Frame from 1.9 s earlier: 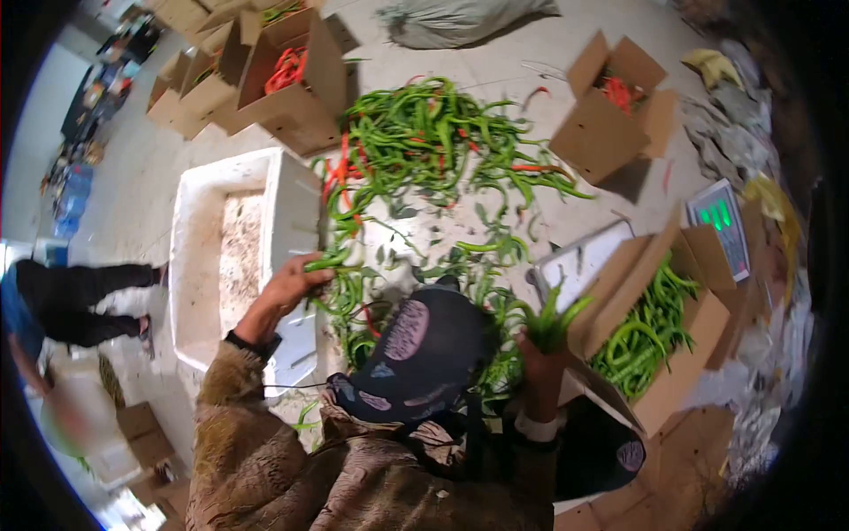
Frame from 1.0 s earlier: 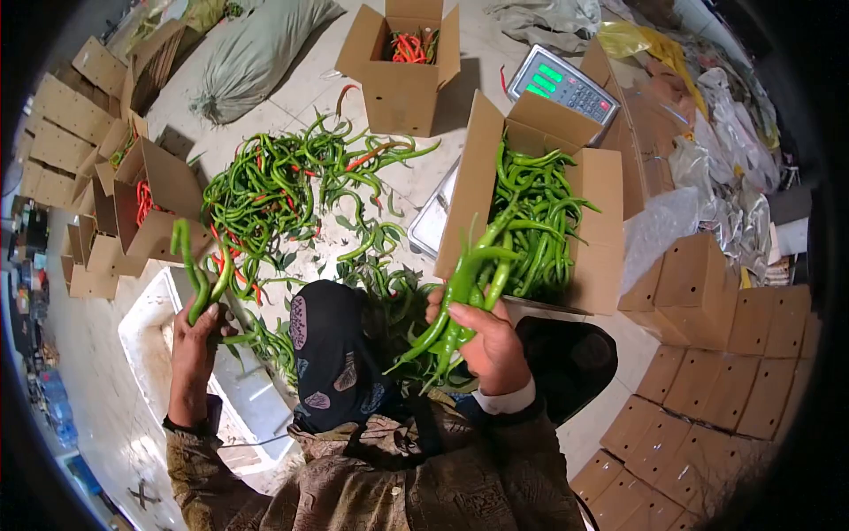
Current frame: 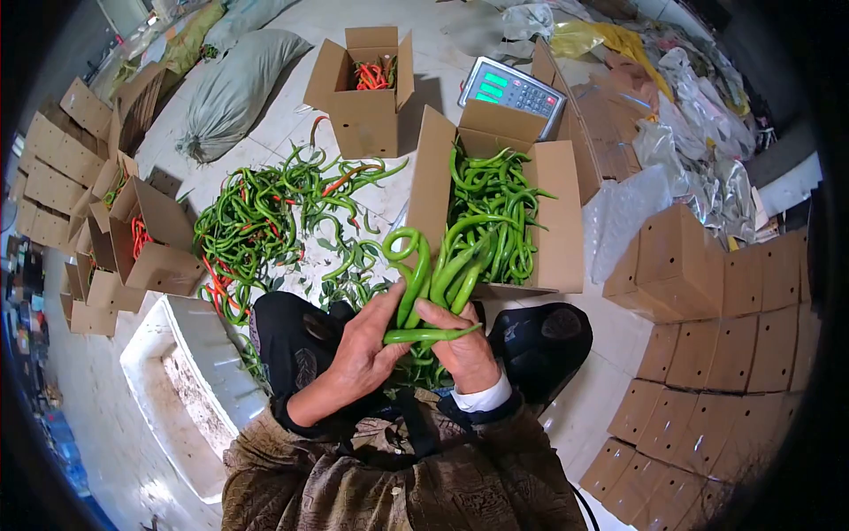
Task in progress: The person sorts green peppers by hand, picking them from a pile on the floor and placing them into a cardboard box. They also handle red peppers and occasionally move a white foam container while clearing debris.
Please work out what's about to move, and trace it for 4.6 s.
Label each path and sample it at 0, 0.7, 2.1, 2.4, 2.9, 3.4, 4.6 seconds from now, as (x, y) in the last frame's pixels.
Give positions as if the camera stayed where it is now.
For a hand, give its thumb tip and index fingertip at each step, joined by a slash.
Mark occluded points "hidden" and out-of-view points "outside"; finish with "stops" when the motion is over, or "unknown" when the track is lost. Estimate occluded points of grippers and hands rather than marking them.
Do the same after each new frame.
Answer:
bunch of long green peppers: (435, 281) (418, 281) (388, 286) (403, 284) (399, 292) (474, 208) (488, 202)
left hand: (414, 339)/(405, 282) (424, 307)/(414, 272) (382, 282)/(404, 255) (414, 288)/(426, 255) (414, 290)/(425, 270) (499, 161)/(484, 159) (416, 174)/(423, 170)
right hand: (422, 305)/(421, 271) (427, 274)/(419, 255) (474, 281)/(454, 269) (438, 304)/(447, 295) (474, 302)/(471, 283) (545, 198)/(544, 182) (498, 244)/(491, 222)

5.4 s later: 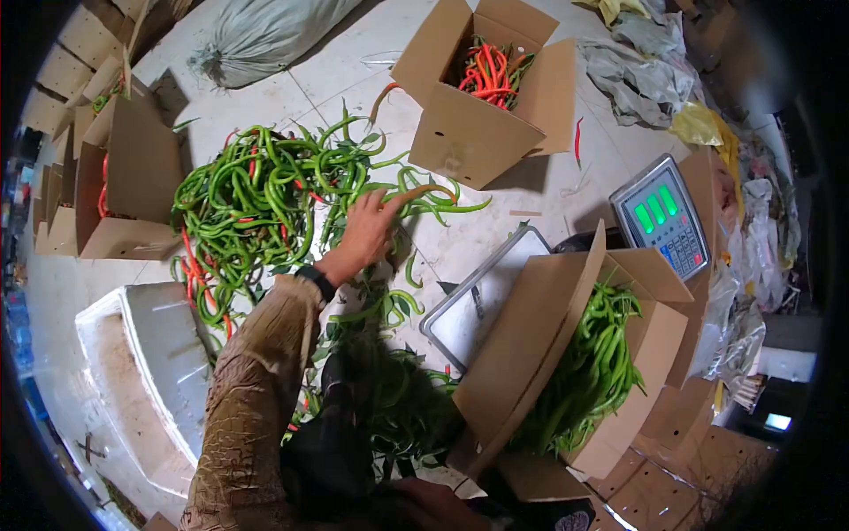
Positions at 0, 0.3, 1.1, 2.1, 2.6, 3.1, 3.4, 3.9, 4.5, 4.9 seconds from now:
long orange-red pepper: (414, 194) (406, 201) (328, 316) hidden hidden hidden hidden hidden hidden hidden
bunch of curved green peppers: hidden hidden hidden hidden (407, 353) (408, 342) (412, 357) (410, 363) (412, 368) (400, 369)
left hand: (389, 233)/(402, 199) (411, 214)/(425, 195) (327, 306)/(336, 294) (327, 262)/(321, 258) (366, 281)/(362, 271) (390, 340)/(392, 338) (393, 272)/(399, 265) (381, 264)/(391, 255) (368, 320)/(367, 323) (369, 299)/(373, 284)
right hand: (397, 502)/(385, 486) (403, 443)/(406, 425) (398, 399)/(394, 390) (399, 371)/(395, 364) (379, 362)/(378, 360) (382, 358)/(380, 351) (392, 373)/(392, 367) (396, 373)/(393, 364) (402, 360)/(402, 351) (393, 378)/(398, 372)

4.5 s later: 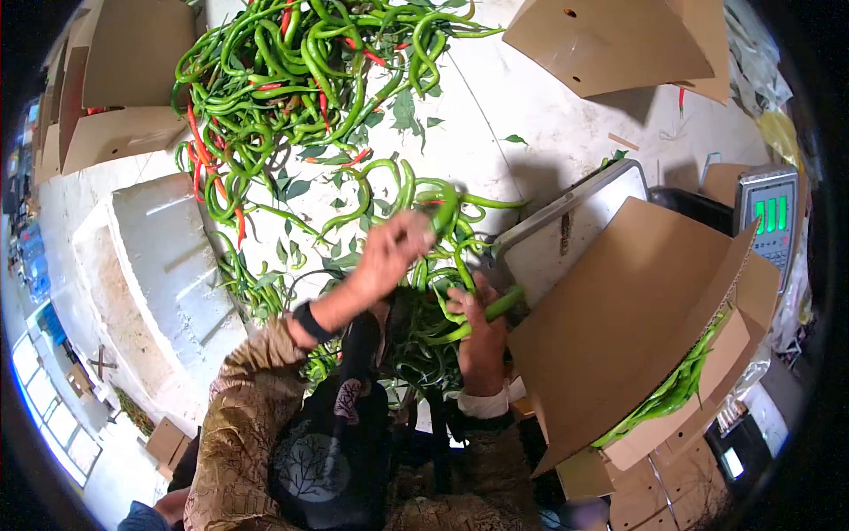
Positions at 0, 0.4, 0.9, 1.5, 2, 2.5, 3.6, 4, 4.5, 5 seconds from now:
bunch of curved green peppers: (478, 308) (457, 302) (466, 306) (454, 299) (451, 303) (474, 307) (484, 300) (459, 293) (474, 288) (488, 302)
left hand: (433, 237)/(430, 241) (434, 205)/(443, 186) (410, 286)/(413, 266) (349, 246)/(346, 236) (401, 312)/(402, 301) (312, 258)/(316, 243) (432, 243)/(452, 226) (446, 35)/(449, 1) (382, 200)/(391, 174) (406, 162)/(405, 143)
right hand: (467, 296)/(467, 283) (448, 315)/(453, 304) (460, 296)/(453, 289) (446, 300)/(434, 283) (438, 318)/(434, 302) (458, 311)/(459, 303) (460, 317)/(463, 311) (435, 321)/(441, 312) (451, 307)/(452, 303) (464, 314)/(466, 303)

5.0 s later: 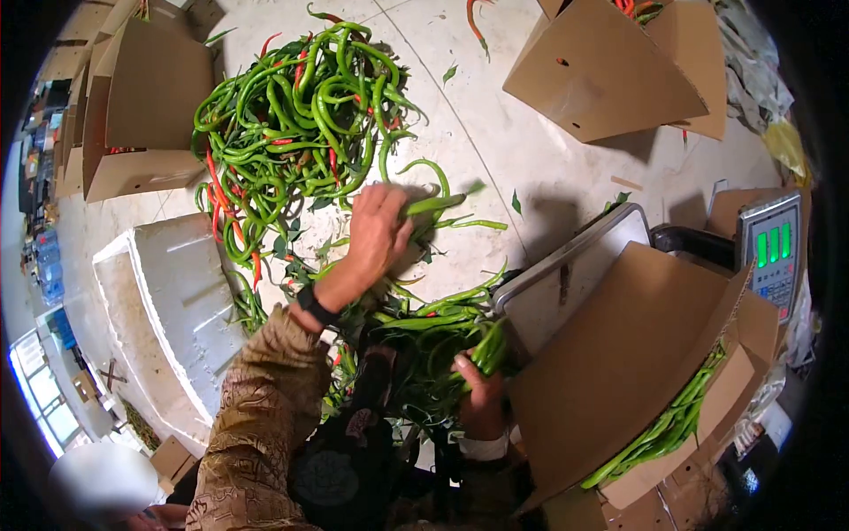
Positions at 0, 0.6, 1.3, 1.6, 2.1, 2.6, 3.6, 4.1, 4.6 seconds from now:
bunch of curved green peppers: (484, 352) (460, 334) (471, 352) (464, 358) (455, 397) outside outside outside outside
handful of curled green peppers: hidden hidden (335, 273) (344, 273) (271, 300) (158, 485) outside hidden hidden
left hand: (408, 221)/(406, 203) (394, 265)/(396, 254) (308, 261)/(313, 248) (333, 281)/(329, 260) (260, 302)/(279, 290) (162, 511)/(152, 457) outside (452, 487)/(465, 475) (450, 431)/(464, 429)
right hand: (461, 363)/(464, 353) (456, 332)/(459, 309) (455, 367)/(462, 342) (449, 369)/(455, 352) (443, 407)/(446, 382) outside outside outside outside

